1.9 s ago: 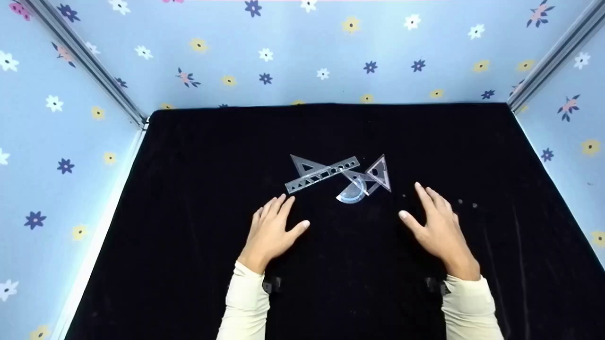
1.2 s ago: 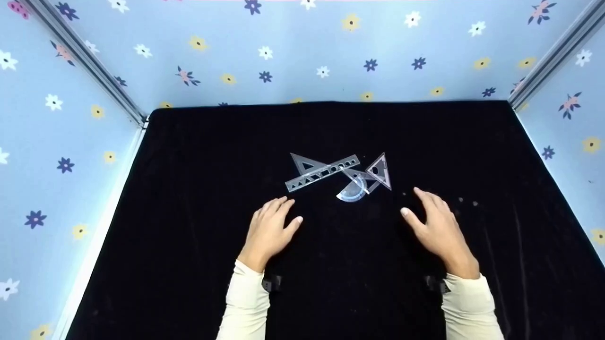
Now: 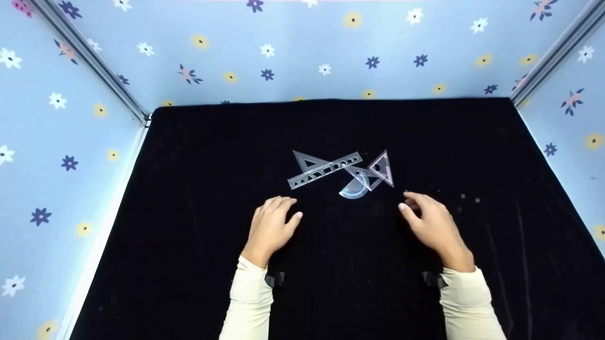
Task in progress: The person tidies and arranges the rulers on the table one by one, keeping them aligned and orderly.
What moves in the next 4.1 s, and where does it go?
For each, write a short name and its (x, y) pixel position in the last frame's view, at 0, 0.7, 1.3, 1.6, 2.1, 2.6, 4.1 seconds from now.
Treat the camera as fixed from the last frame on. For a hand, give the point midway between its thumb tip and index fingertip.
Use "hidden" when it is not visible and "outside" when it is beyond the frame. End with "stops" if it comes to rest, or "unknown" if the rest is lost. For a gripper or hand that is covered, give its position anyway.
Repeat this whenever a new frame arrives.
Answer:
right hand: (395, 194) (387, 188) (382, 183) (376, 180) (369, 175) (369, 167) (355, 157)

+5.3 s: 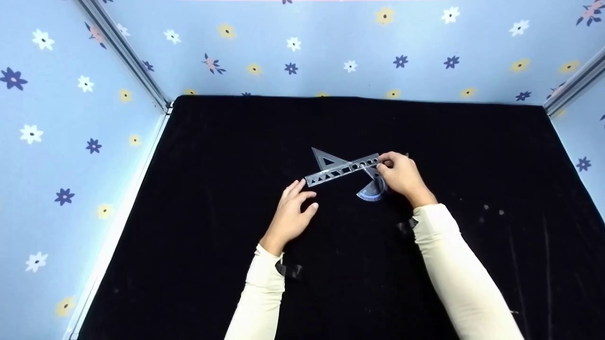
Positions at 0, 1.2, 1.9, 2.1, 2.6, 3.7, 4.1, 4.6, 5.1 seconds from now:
clear straight ruler with shape cutouts: (343, 170) (343, 170) (342, 173) (343, 173) (342, 173) (338, 182) (336, 185) (335, 189) (335, 193)
left hand: (309, 195) (310, 196) (306, 191) (305, 189) (296, 182) (291, 183) (288, 183) stops
right hand: (373, 159) (374, 157) (375, 159) (375, 159) (374, 160) (373, 168) (372, 174) (371, 183) (372, 187)

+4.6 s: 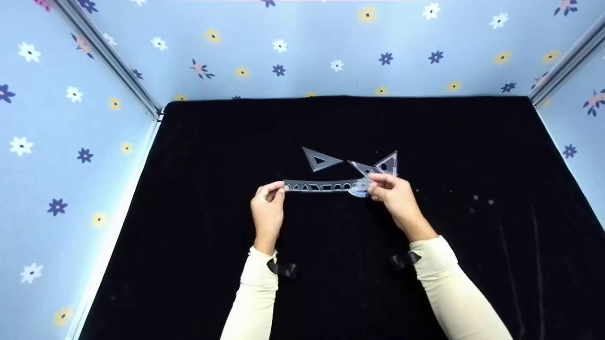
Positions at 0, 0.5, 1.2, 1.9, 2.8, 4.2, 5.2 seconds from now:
clear straight ruler with shape cutouts: (326, 187) (326, 190) (325, 195) (320, 200) (314, 203) (292, 209) (287, 212)
left hand: (277, 182) (276, 182) (276, 180) (277, 171) (285, 162) (276, 164) (276, 166)
right hand: (362, 179) (363, 183) (362, 194) (351, 212) (333, 230) (299, 241) (290, 245)

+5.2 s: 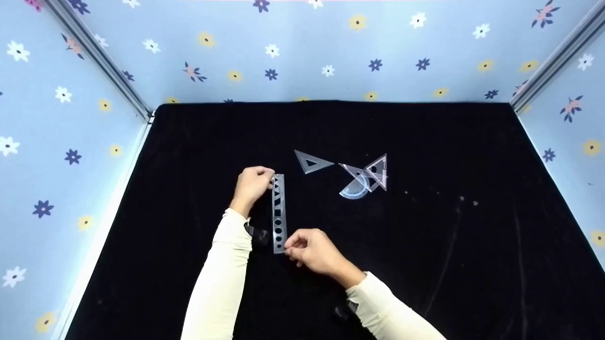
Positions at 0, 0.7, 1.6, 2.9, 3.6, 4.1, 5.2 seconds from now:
left hand: (268, 168) (268, 169) (267, 167) (266, 170) (268, 167) (271, 162) (281, 162)
right hand: (281, 247) (276, 250) (276, 247) (277, 248) (281, 243) (295, 220) (307, 196)

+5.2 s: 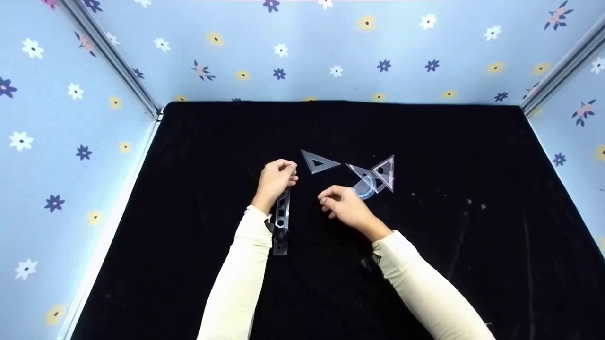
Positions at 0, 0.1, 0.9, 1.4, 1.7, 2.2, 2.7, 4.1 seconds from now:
left hand: (288, 162) (289, 162) (293, 160) (293, 160) (294, 157) (297, 153) stops
right hand: (314, 196) (316, 194) (324, 176) (329, 167) stops

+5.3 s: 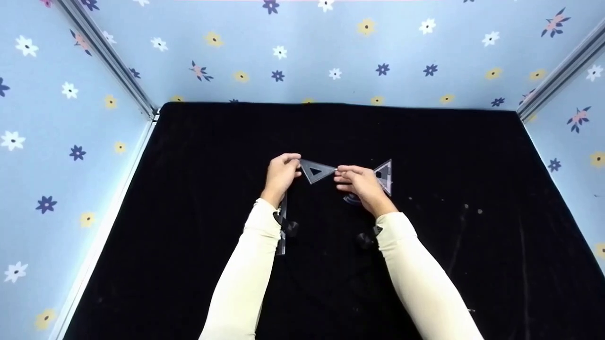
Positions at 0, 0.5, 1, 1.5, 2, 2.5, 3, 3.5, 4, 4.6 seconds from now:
grayish clear triangular set square: (315, 171) (316, 173) (319, 175) (319, 175) (318, 181) (319, 188) (323, 186) (324, 191) (322, 198) (319, 206)
left hand: (293, 155) (293, 156) (294, 158) (293, 159) (292, 164) (292, 170) (294, 171) (295, 176) (293, 186) (291, 199)
right hand: (333, 167) (334, 168) (333, 169) (334, 167) (334, 173) (335, 180) (338, 184) (339, 188) (338, 193) (335, 201)

